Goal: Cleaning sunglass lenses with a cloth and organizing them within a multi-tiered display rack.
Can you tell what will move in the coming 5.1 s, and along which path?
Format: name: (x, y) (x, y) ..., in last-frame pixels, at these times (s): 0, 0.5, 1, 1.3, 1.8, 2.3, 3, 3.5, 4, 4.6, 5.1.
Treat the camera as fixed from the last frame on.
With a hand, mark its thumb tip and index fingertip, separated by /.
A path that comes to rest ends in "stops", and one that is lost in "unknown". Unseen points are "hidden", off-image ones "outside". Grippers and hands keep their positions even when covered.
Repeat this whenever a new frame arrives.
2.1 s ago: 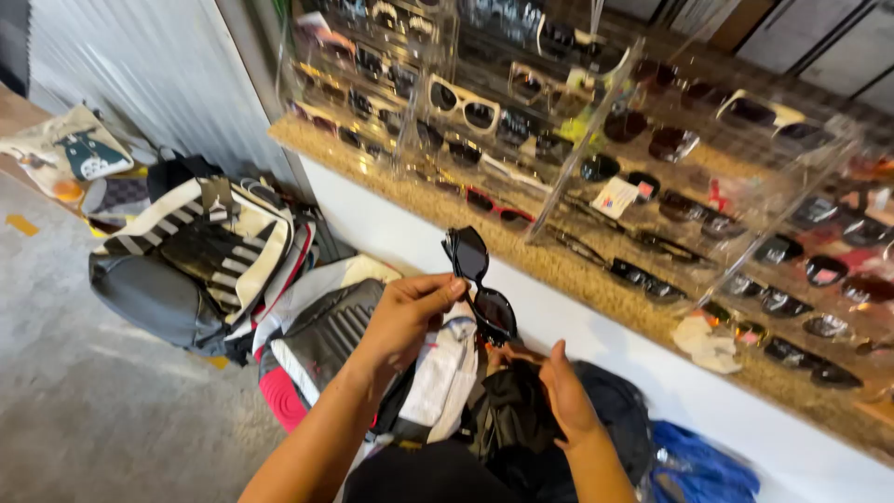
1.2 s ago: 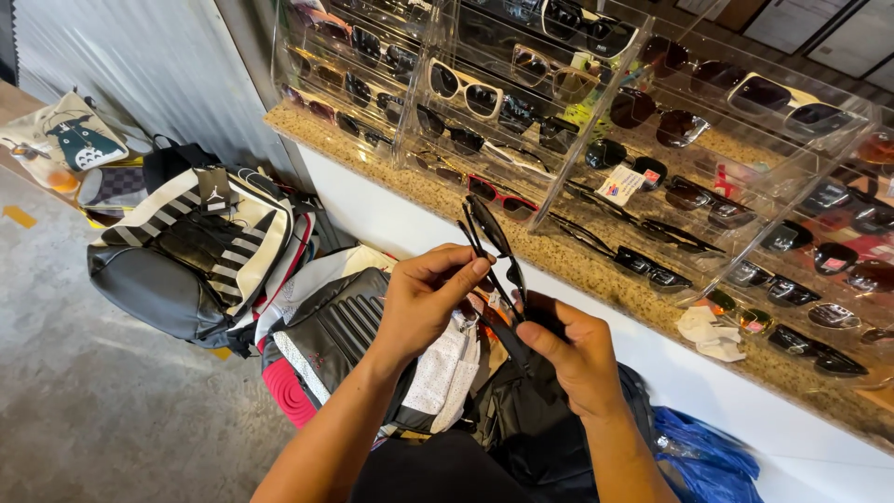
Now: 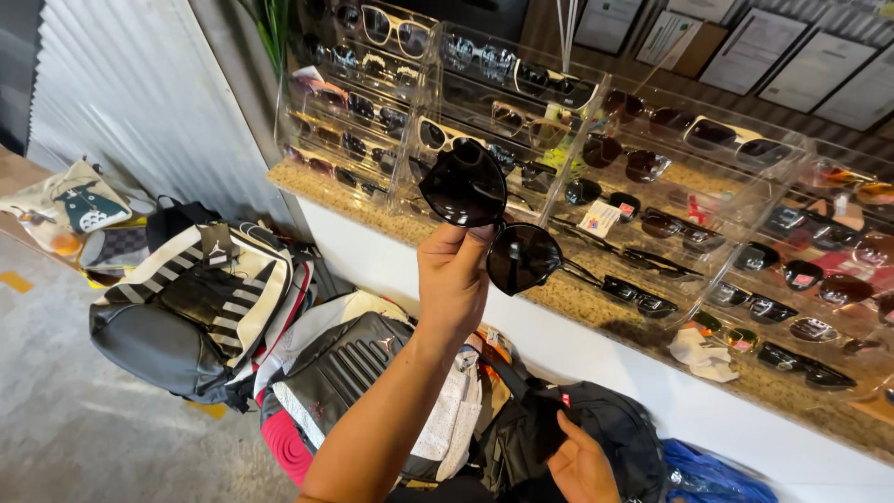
black round sunglasses: (493, 222) (496, 156) (515, 157) (583, 175) (565, 172) (570, 177) (542, 202) (564, 240) (558, 250) (492, 207) (525, 232)
black cleaning cloth: (549, 423) (558, 416) (548, 422) (742, 336) (615, 236) (614, 238) (603, 314) (628, 289) (649, 225) (557, 365) (632, 343)
left hand: (486, 226)/(497, 211) (500, 177)/(494, 157) (503, 158)/(500, 137) (568, 185)/(570, 165) (549, 183)/(560, 180) (553, 184)/(560, 166) (525, 205)/(537, 185) (552, 248)/(567, 232) (564, 280)/(579, 269) (482, 210)/(493, 190) (517, 231)/(530, 217)
right hand: (560, 418)/(540, 404) (548, 431)/(544, 407) (584, 423)/(578, 423) (739, 353)/(772, 338) (564, 293)/(582, 216) (553, 305)/(567, 234) (632, 317)/(614, 297) (561, 354)/(595, 301) (555, 313)/(591, 242) (569, 373)/(576, 335) (691, 362)/(664, 303)

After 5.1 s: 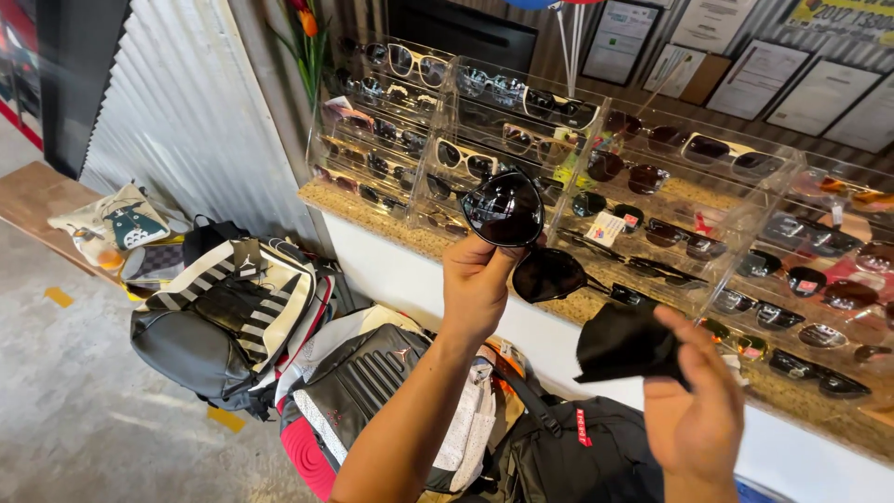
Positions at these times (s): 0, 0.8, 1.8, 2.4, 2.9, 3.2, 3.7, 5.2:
black round sunglasses: (527, 242) (562, 262) (565, 263) (568, 272) (579, 271) (583, 272) (577, 270) (566, 267)
black cleaning cloth: (629, 347) (613, 281) (593, 292) (613, 282) (611, 281) (625, 274) (619, 280) (646, 246)
left hand: (519, 240)/(531, 228) (547, 271)/(562, 258) (554, 284)/(569, 261) (554, 291)/(574, 273) (550, 288)/(573, 265) (554, 291)/(577, 267) (554, 293)/(576, 274) (544, 285)/(566, 254)
right hand: (684, 363)/(657, 309) (628, 284)/(631, 224) (615, 283)/(621, 216) (638, 257)/(645, 204) (625, 283)/(641, 217) (641, 266)/(658, 204) (637, 262)/(646, 208) (618, 293)/(632, 239)

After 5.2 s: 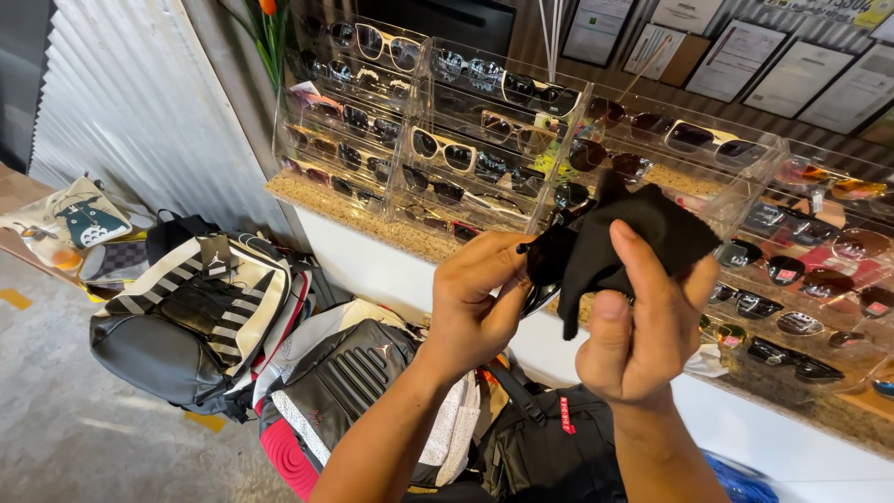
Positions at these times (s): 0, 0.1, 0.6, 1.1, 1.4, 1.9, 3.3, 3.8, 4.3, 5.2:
black round sunglasses: (548, 263) (551, 261) (556, 258) (559, 237) (557, 237) (511, 245) (427, 165) (441, 180) (461, 200) (441, 188)
black cleaning cloth: (631, 240) (644, 241) (647, 252) (605, 267) (609, 271) (619, 243) (531, 350) (581, 252) (553, 236) (556, 257)
left hand: (525, 282)/(547, 250) (528, 279)/(549, 247) (535, 279)/(553, 247) (518, 285)/(541, 237) (516, 285)/(536, 237) (504, 245)/(518, 233) (422, 184)/(430, 165) (431, 194)/(445, 190) (455, 209)/(462, 188) (437, 196)/(434, 175)
right hand: (603, 292)/(616, 234) (616, 287)/(623, 233) (613, 293)/(612, 242) (582, 315)/(572, 269) (592, 305)/(584, 257) (655, 271)/(672, 231) (571, 343)/(572, 307) (566, 311)/(583, 250) (549, 283)/(555, 213) (566, 296)/(561, 239)

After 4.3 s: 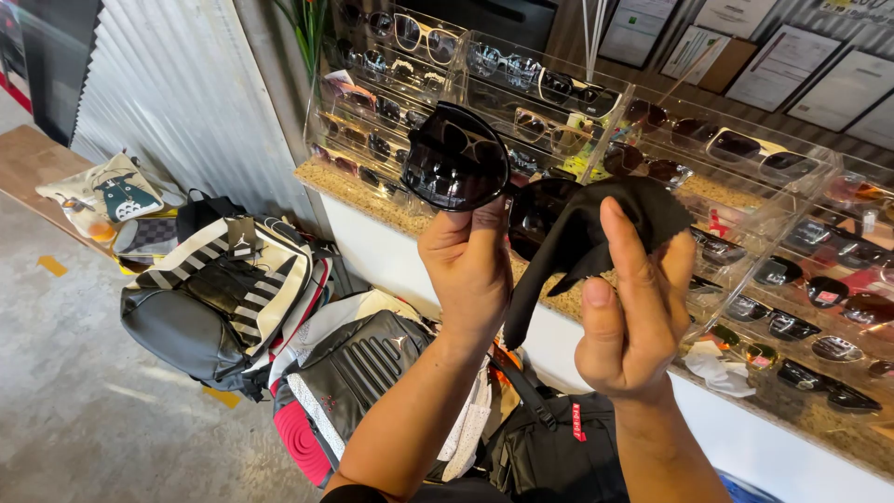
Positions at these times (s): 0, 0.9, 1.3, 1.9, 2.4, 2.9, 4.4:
black round sunglasses: (503, 191) (483, 178) (491, 181) (521, 220) (589, 266) (657, 273) (691, 296)
black cleaning cloth: (601, 235) (599, 257) (566, 255) (642, 344) (653, 365) (749, 333) (795, 353)
left hand: (496, 201)/(505, 179) (478, 185)/(477, 163) (481, 192)/(480, 172) (514, 227)/(524, 207) (582, 272)/(594, 259) (640, 279)/(653, 280) (666, 301)/(679, 292)
right hand: (592, 284)/(605, 211) (607, 299)/(605, 239) (555, 311)/(542, 253) (665, 301)/(654, 285) (673, 337)/(671, 315) (675, 334)/(755, 288) (733, 319)/(721, 307)

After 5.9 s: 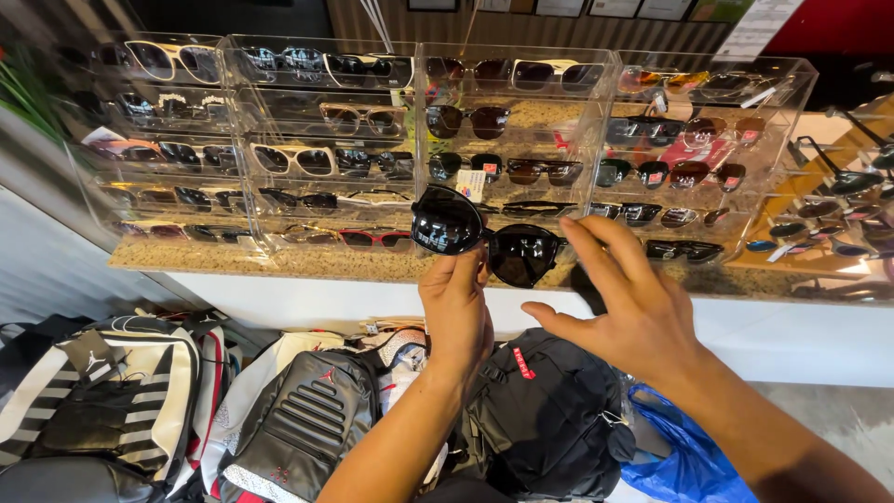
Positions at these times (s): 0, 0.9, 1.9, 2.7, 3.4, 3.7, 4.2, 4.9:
black round sunglasses: (487, 238) (514, 219) (560, 90) (557, 110) (553, 101) (552, 101) (548, 102) (553, 108)
black cleaning cloth: (587, 285) (586, 277) hidden hidden hidden hidden (591, 163) (599, 181)
left hand: (475, 250)/(487, 235) (500, 240)/(510, 226) (429, 316)/(429, 290) (432, 321)/(435, 297) (483, 221)/(466, 178) (497, 122)/(493, 100) (498, 117)/(498, 100) (502, 130)/(506, 101)
right hand: (531, 302)/(570, 217) (550, 258)/(577, 198) (612, 112)/(604, 67) (617, 110)/(599, 72) (600, 115)/(591, 75) (599, 117)/(592, 75) (588, 125)/(585, 72) (601, 137)/(597, 86)

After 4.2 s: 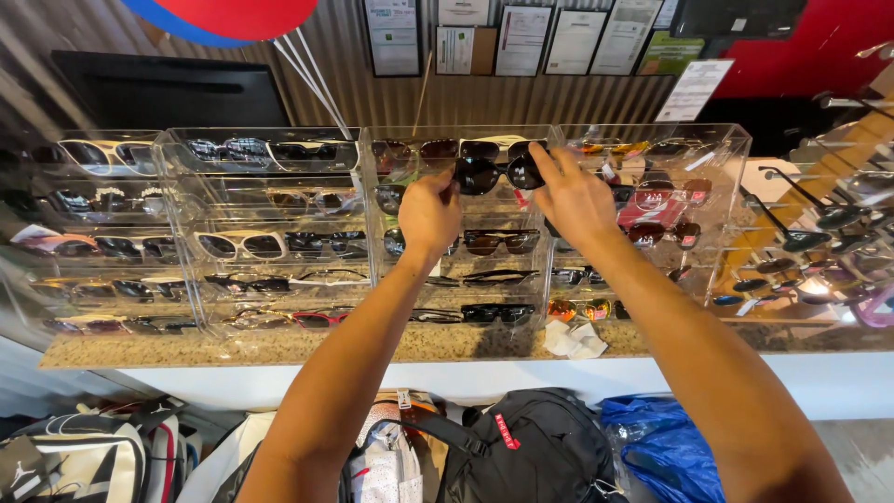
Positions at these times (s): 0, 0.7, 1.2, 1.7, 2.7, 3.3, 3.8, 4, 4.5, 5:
black round sunglasses: (501, 173) (508, 178) (507, 181) (505, 183) (502, 182) (502, 184) (503, 193) stops
black cleaning cloth: (552, 228) (562, 244) (558, 247) (559, 250) (557, 245) (560, 243) (564, 241) (563, 240) (491, 439) (450, 482)
left hand: (455, 190)/(454, 173) (460, 203)/(462, 174) (465, 208)/(462, 180) (465, 209)/(460, 182) (464, 214)/(453, 178) (465, 222)/(457, 181) (464, 228)/(459, 189) (462, 226)/(458, 188) (486, 420)/(480, 418) (408, 487)/(417, 493)
right hand: (544, 191)/(533, 143) (558, 202)/(548, 154) (550, 203)/(544, 155) (549, 197)/(542, 165) (547, 194)/(540, 163) (546, 193)/(540, 166) (552, 187)/(541, 168) (553, 190)/(544, 167) (495, 394)/(485, 374) (485, 474)/(477, 467)

